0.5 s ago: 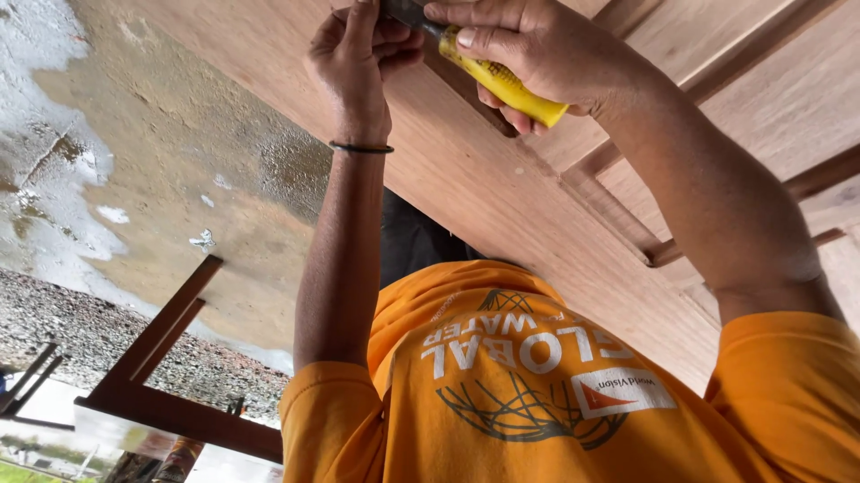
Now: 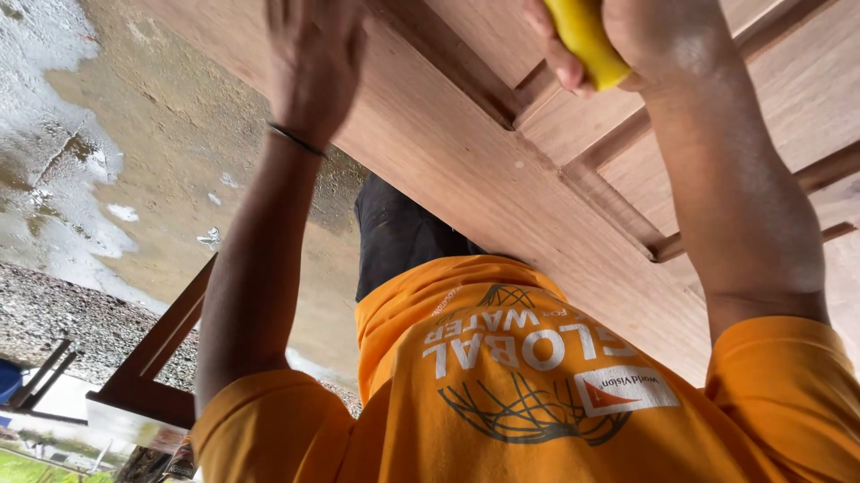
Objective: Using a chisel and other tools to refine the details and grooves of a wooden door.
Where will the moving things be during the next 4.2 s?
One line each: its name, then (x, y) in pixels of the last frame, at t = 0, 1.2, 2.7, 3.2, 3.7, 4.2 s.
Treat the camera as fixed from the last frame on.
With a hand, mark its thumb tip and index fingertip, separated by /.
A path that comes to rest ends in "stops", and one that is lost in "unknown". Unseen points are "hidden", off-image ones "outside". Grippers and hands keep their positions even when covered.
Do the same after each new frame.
yellow-handled chisel: (580, 30) (566, 172) (521, 129) (497, 104) (444, 63) (591, 87)
left hand: (364, 11)/outside (518, 119)/(522, 136) (464, 77)/(473, 89) (440, 54)/(451, 68) (369, 9)/(386, 25) (509, 171)/(503, 164)
right hand: outside/(545, 13) (581, 187)/(559, 157) (530, 143)/(506, 100) (511, 120)/(484, 78) (448, 73)/(426, 44) (604, 103)/(580, 51)

